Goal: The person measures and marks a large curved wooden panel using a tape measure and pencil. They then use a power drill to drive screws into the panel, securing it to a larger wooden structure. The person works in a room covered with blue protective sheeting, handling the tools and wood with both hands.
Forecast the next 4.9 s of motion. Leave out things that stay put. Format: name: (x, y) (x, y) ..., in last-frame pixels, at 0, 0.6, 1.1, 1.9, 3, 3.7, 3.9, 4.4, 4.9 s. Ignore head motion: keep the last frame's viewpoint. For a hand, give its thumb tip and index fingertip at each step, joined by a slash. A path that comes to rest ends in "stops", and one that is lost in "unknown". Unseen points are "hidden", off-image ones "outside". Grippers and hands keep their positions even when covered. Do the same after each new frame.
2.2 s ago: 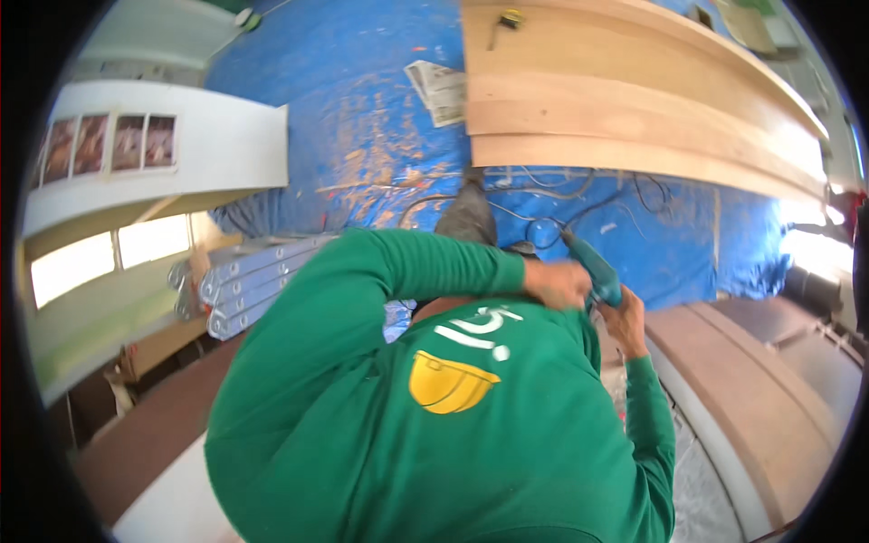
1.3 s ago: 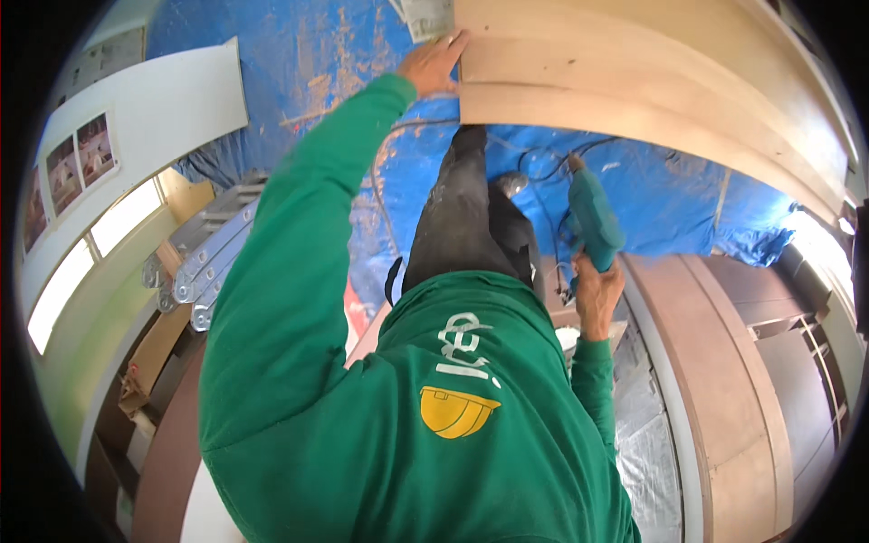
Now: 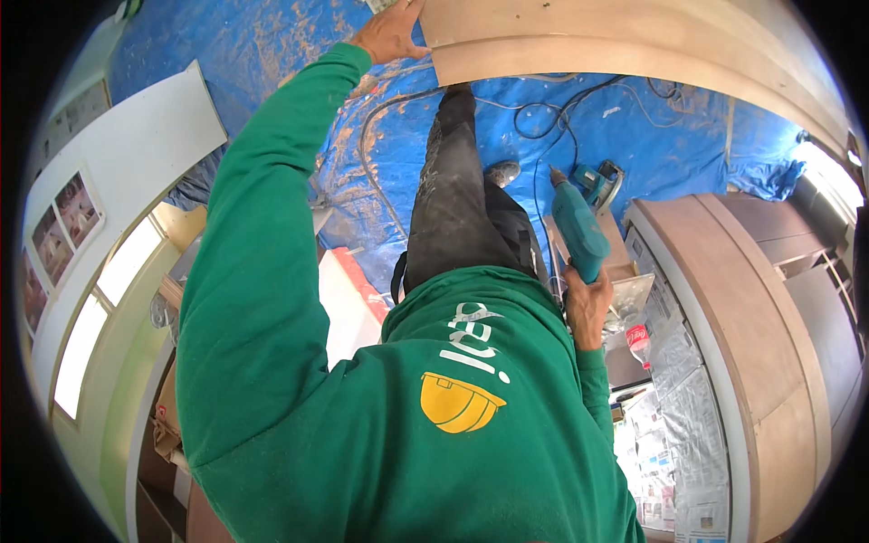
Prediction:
teal corded power drill: (580, 231) (586, 220) (584, 222) (578, 233) (583, 231) (609, 215) (617, 178) (488, 155) (549, 104)
left hand: (426, 50)/outside (435, 35)/outside (452, 41)/outside (443, 41)/(434, 16) (441, 43)/(429, 17) (445, 42)/outside (527, 102)/(517, 94) (509, 141)/(494, 134) (550, 63)/(543, 75)
right hand: (571, 266)/(576, 261) (577, 259)/(580, 253) (578, 261)/(581, 256) (569, 269)/(572, 264) (575, 270)/(578, 263) (591, 263)/(593, 252) (595, 232)/(607, 219) (622, 14)/(616, 14) (557, 181)/(572, 102)

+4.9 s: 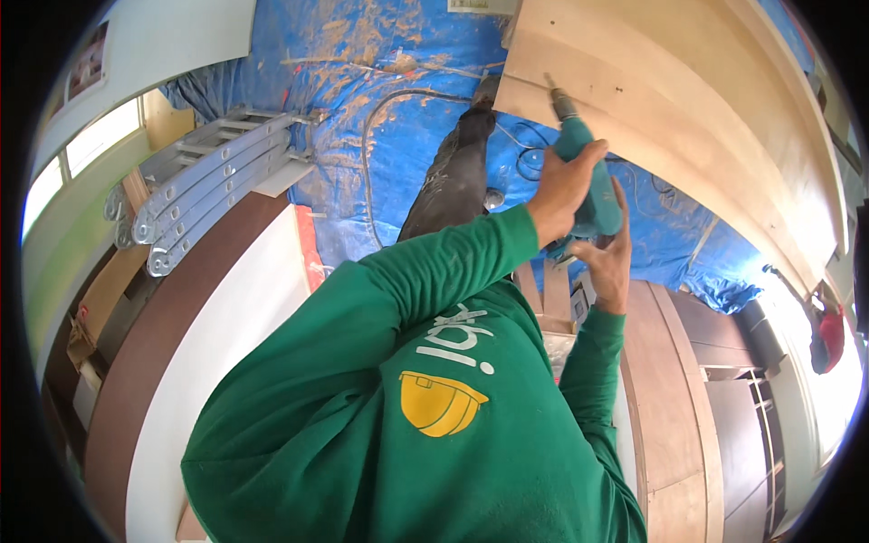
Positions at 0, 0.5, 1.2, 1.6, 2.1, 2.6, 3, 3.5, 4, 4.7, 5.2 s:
teal corded power drill: (587, 176) (630, 234) (644, 159) (648, 156) (655, 136) (653, 130) (654, 128) (654, 127) (654, 127) (652, 126) (641, 123)
left hand: (605, 145)/(589, 147) (526, 56)/(508, 3) (509, 87)/(515, 34) (507, 87)/(515, 35) (519, 82)/(501, 36) (520, 75)/(506, 71) (520, 78)/(505, 73) (520, 77)/(506, 72) (519, 75)/(505, 70) (522, 75)/(510, 71) (514, 72)/(503, 68)
right hand: (572, 244)/(603, 182) (621, 265)/(645, 236) (638, 174)/(655, 166) (642, 168)/(656, 164) (645, 150)/(668, 138) (648, 143)/(666, 135) (650, 140)/(668, 134) (651, 143)/(674, 128) (649, 139)/(666, 133) (645, 138)/(665, 131) (634, 143)/(656, 126)

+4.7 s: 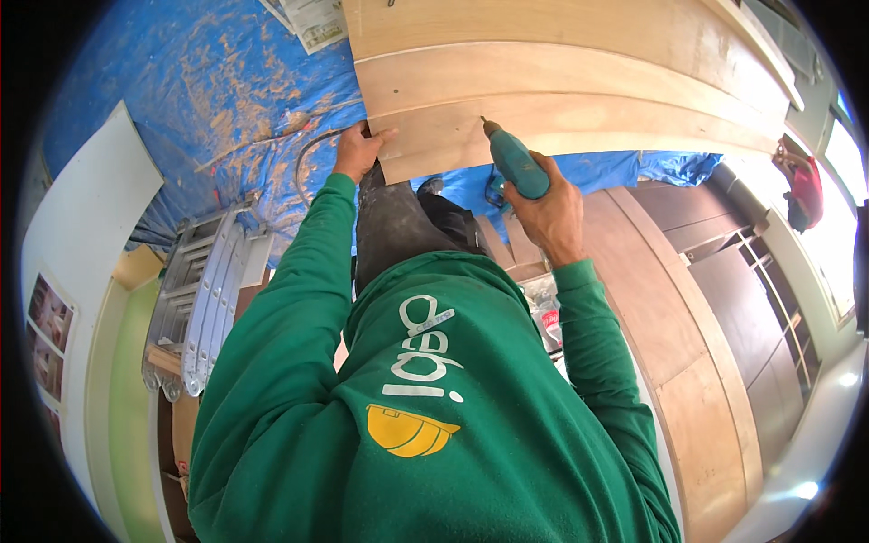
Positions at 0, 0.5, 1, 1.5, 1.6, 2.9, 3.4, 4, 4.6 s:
teal corded power drill: (516, 163) (506, 161) (560, 263) (673, 413) (664, 427) (768, 307) (791, 224) (782, 185) (785, 181)
left hand: (394, 131)/(384, 124) (388, 128)/(378, 121) (369, 102)/(337, 101) (400, 153)/(372, 143) (431, 152)/(404, 142) (672, 118)/(665, 101) (737, 141)/(739, 123) (750, 145)/(753, 126) (757, 121)/(757, 111)
right hand: (510, 185)/(532, 156) (503, 187)/(523, 152) (551, 284)/(570, 260) (654, 423)/(668, 404) (652, 435)/(667, 422) (764, 310)/(764, 313) (788, 229)/(790, 226) (782, 195)/(781, 187) (785, 188)/(786, 183)

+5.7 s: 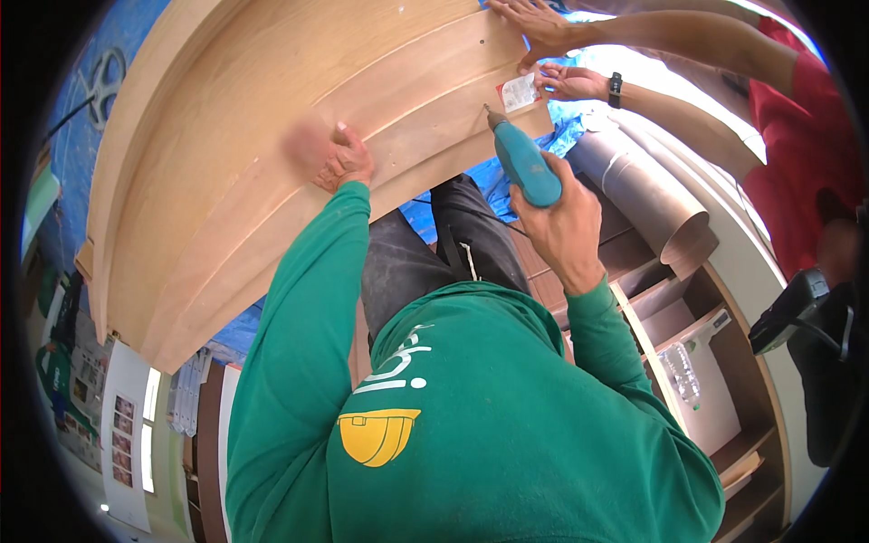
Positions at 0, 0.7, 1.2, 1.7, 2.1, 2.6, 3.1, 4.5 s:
teal corded power drill: (523, 162) (499, 140) (492, 139) (519, 148) (521, 139) (522, 152) (224, 328) (174, 352)
left hand: (343, 124)/(294, 122) (348, 150)/(304, 117) (329, 193)/(321, 145) (364, 205)/(348, 154) (372, 201)/(356, 151) (390, 174)/(372, 144) (245, 290)/(255, 295) (209, 284)/(241, 291)
right hand: (519, 186)/(544, 154) (499, 160)/(506, 153) (490, 163)/(500, 141) (515, 178)/(535, 142) (519, 165)/(537, 128) (522, 175)/(538, 138) (236, 338)/(215, 315) (177, 359)/(172, 345)

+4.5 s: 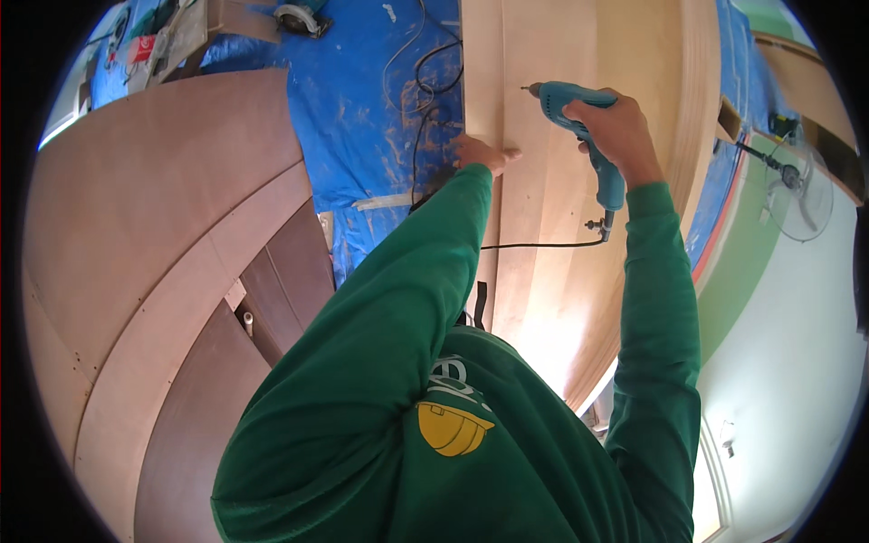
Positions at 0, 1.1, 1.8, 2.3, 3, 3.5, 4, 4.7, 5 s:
teal corded power drill: (577, 109) (535, 217) (220, 194) (418, 114) (538, 110) hidden hidden hidden hidden
left hand: (517, 156)/(455, 140) (487, 152)/(447, 136) (312, 227)/(315, 230) (306, 193)/(297, 184) (302, 168)/(285, 149) (307, 160)/(286, 155) (291, 151)/(286, 156) (301, 100)/(285, 100) (299, 100)/(285, 104)
right hand: (572, 110)/(581, 114) (530, 238)/(547, 214) unknown

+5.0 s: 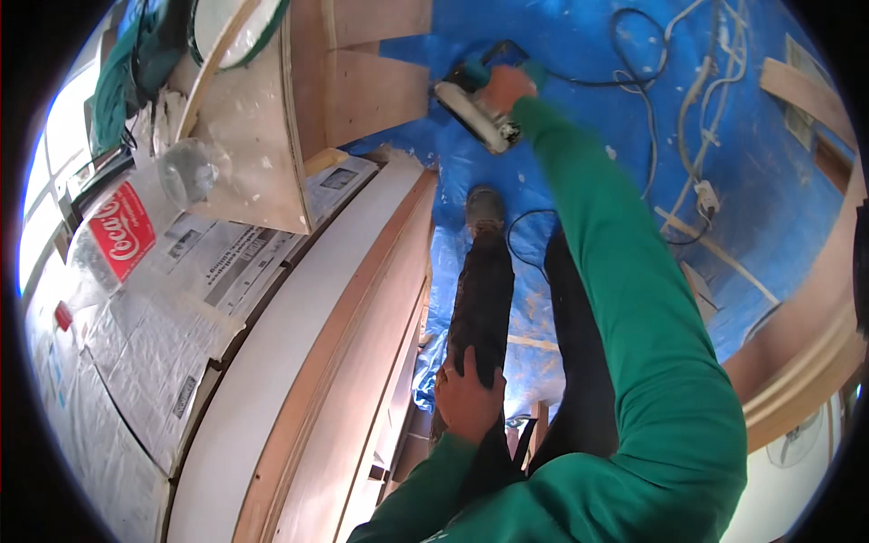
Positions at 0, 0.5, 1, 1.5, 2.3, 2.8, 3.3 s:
teal circular saw: (485, 100) (587, 247) (612, 373) (605, 444) (540, 534) (505, 541) (590, 495)
left hand: (496, 373)/(466, 347) (500, 361)/(498, 350) (589, 380)/(599, 360) (608, 393)/(600, 384) outside/(558, 534) (476, 398)/(450, 375) (515, 474)/(513, 448)
right hand: (479, 91)/(489, 86) (568, 313)/(579, 284) (570, 397)/(608, 372) (551, 485)/(604, 468) (541, 533)/(548, 520) outside/(514, 540) (593, 498)/(602, 493)

